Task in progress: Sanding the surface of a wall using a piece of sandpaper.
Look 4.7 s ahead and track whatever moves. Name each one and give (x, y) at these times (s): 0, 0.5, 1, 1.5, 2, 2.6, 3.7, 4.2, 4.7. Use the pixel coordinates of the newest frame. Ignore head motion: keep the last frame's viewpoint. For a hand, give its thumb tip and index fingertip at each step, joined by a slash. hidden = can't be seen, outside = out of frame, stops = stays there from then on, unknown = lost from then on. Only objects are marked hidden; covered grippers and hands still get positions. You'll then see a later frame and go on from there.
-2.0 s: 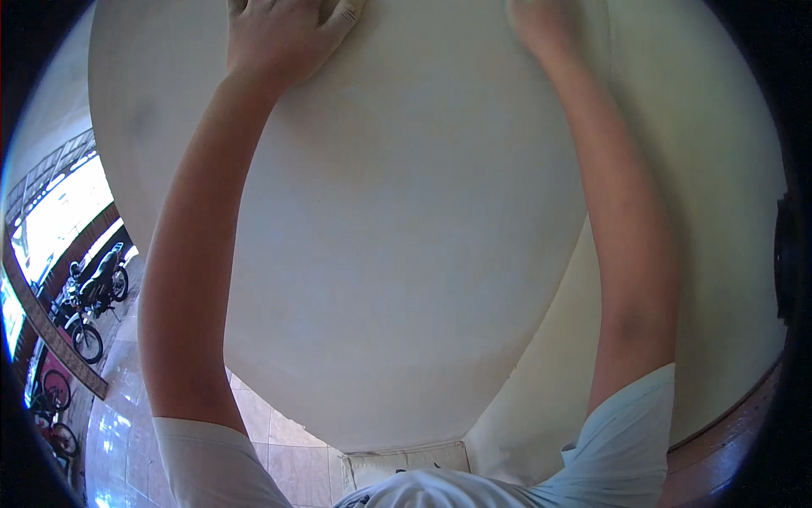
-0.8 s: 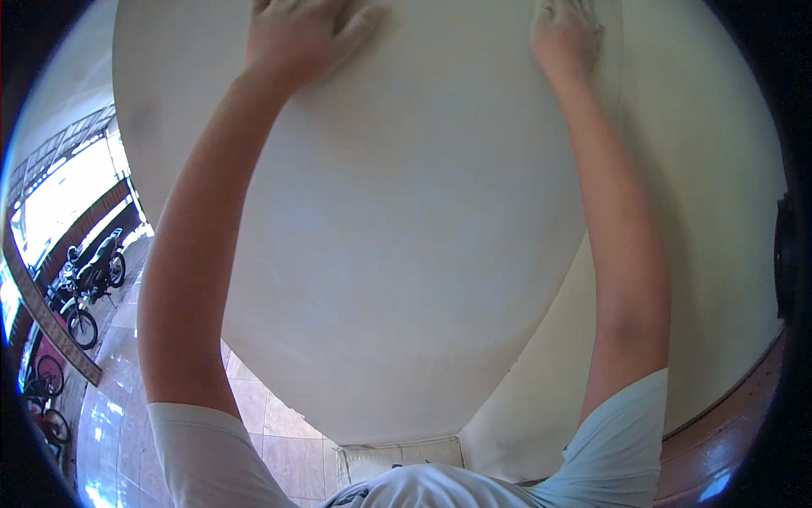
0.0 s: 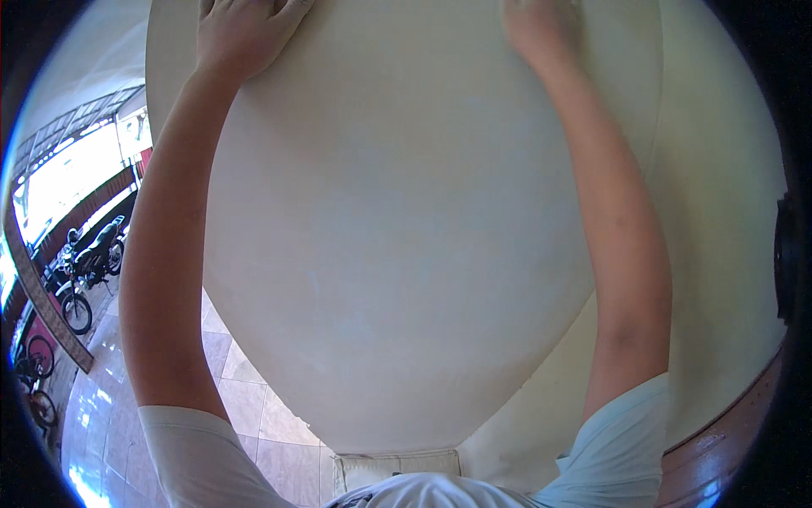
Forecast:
folded piece of sandpaper: hidden hidden hidden hidden hidden (609, 38) (598, 24) hidden hidden
right hand: outside outside outside outside (529, 13)/outside (578, 23)/outside (560, 27)/outside outside outside

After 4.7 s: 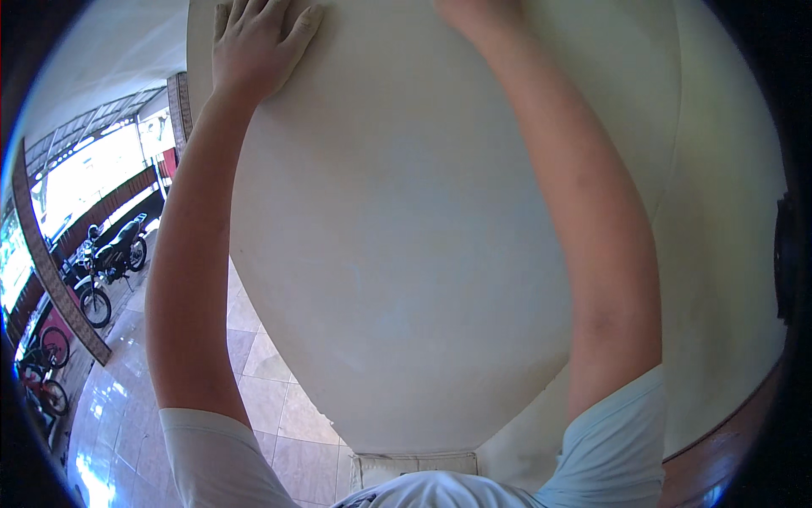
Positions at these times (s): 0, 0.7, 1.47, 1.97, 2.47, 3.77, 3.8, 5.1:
folded piece of sandpaper: hidden (324, 34) (350, 153) (397, 380) (443, 422) (342, 335) (338, 322) (347, 344)
right hand: outside (360, 23)/(322, 4) (377, 188)/(336, 171) (409, 395)/(391, 387) (450, 417)/(452, 416) (530, 332)/(536, 305) (530, 323)/(537, 293) (507, 310)/(518, 282)

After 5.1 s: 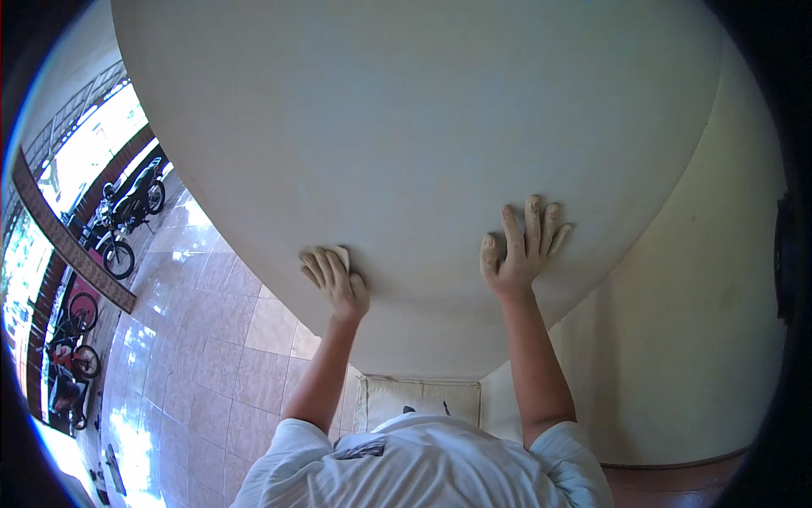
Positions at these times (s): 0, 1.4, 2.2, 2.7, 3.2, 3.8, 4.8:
folded piece of sandpaper: (329, 263) (239, 110) (418, 190) (422, 137) (325, 101) (343, 95) (404, 241)
left hand: (347, 265)/(322, 241) (287, 138)/(253, 97) (426, 201)/(426, 163) (433, 168)/(440, 128) (364, 142)/(350, 98) (401, 140)/(367, 94) (435, 247)/(418, 217)
right hand: (493, 237)/(507, 207) (491, 251)/(504, 223) (540, 200)/(564, 165) (538, 210)/(550, 177) (534, 221)/(549, 190) (534, 226)/(551, 195) (531, 242)/(547, 214)

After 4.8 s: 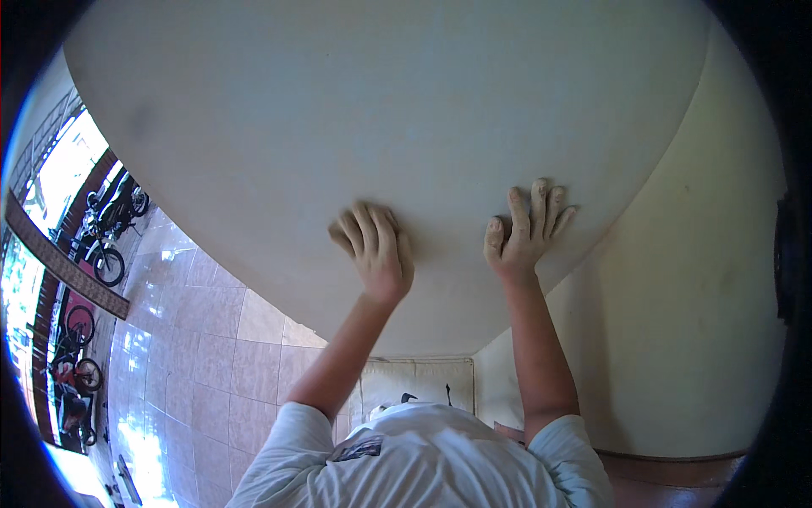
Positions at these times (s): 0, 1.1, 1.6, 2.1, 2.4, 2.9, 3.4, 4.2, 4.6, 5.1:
folded piece of sandpaper: (362, 226) (366, 214) (365, 225) (365, 219) (367, 213) (416, 257) (411, 278) (415, 287) (416, 300) (354, 251)
left hand: (396, 229)/(374, 199) (381, 228)/(356, 205) (387, 246)/(377, 223) (395, 236)/(374, 214) (382, 236)/(373, 209) (394, 270)/(416, 250) (400, 274)/(419, 257) (384, 278)/(421, 259) (381, 289)/(424, 261) (320, 271)/(326, 238)
right hand: (498, 219)/(515, 187) (484, 231)/(501, 203) (484, 229)/(500, 201) (481, 228)/(488, 201) (478, 229)/(493, 201) (432, 260)/(438, 216) (421, 285)/(428, 232) (425, 274)/(430, 244) (422, 284)/(422, 264) (446, 265)/(457, 239)

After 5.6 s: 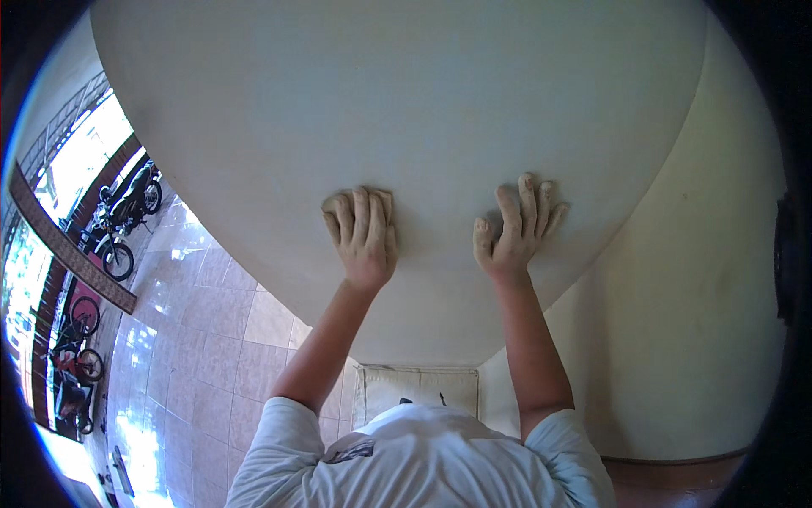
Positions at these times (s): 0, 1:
folded piece of sandpaper: (359, 207) (390, 204)
left hand: (380, 211)/(366, 178) (397, 225)/(407, 192)
right hand: (485, 217)/(504, 187) (474, 223)/(488, 197)

